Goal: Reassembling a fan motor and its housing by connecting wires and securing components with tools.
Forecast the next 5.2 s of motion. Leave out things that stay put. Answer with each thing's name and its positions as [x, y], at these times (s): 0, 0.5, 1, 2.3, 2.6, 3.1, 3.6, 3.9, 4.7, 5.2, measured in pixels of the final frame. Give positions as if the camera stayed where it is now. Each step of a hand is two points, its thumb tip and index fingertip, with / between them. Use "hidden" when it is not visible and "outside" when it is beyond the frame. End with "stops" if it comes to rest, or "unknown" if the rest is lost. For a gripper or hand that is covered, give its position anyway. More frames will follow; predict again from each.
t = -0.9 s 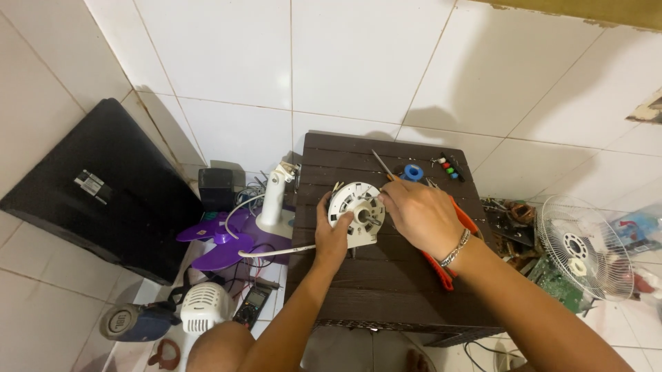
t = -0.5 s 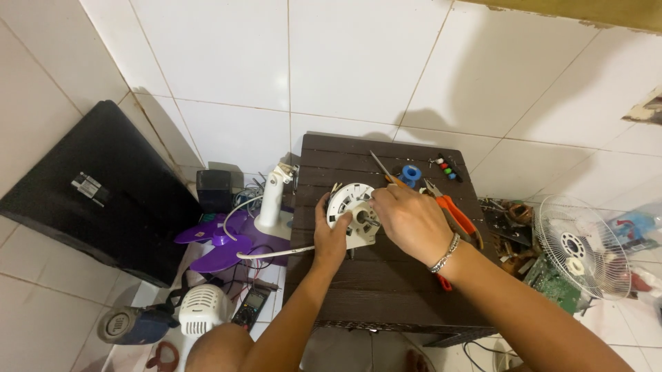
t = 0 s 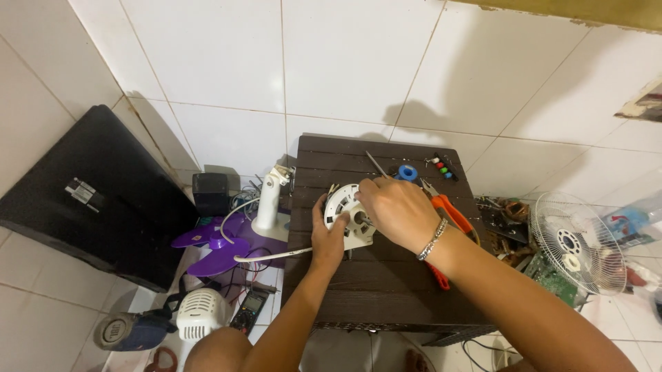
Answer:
black-handled screwdriver: hidden [381, 201] [379, 200] [385, 201] [381, 203] [444, 153] [391, 163] [390, 166] [382, 205] [382, 206]
left hand: [350, 213]/[326, 195] [349, 212]/[326, 195] [348, 212]/[326, 195] [323, 199]/[324, 195] [332, 199]/[331, 192] [323, 197]/[322, 195] [318, 190]/[327, 189] [320, 184]/[323, 189] [325, 195]/[329, 189] [329, 196]/[332, 192]
right hand: [364, 193]/[371, 202] [378, 205]/[379, 198] [379, 205]/[394, 205] [379, 219]/[384, 206] [370, 218]/[383, 207] [439, 164]/[435, 160] [405, 169]/[401, 167] [402, 170]/[402, 166] [368, 211]/[368, 204] [370, 213]/[371, 206]

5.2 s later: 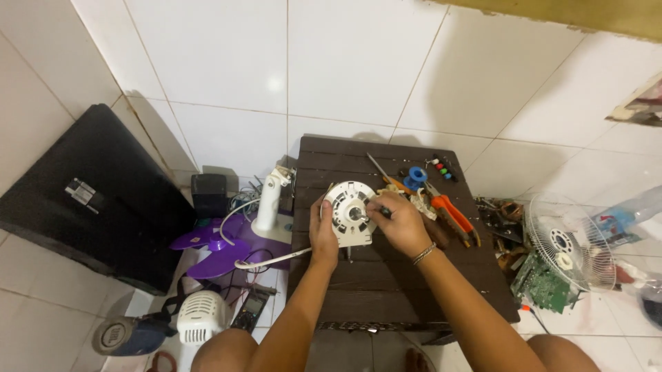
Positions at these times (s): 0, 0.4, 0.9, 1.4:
right hand: [367, 216]/[369, 209] [368, 214]/[371, 210] [367, 217]/[371, 211] [397, 224]/[392, 206]

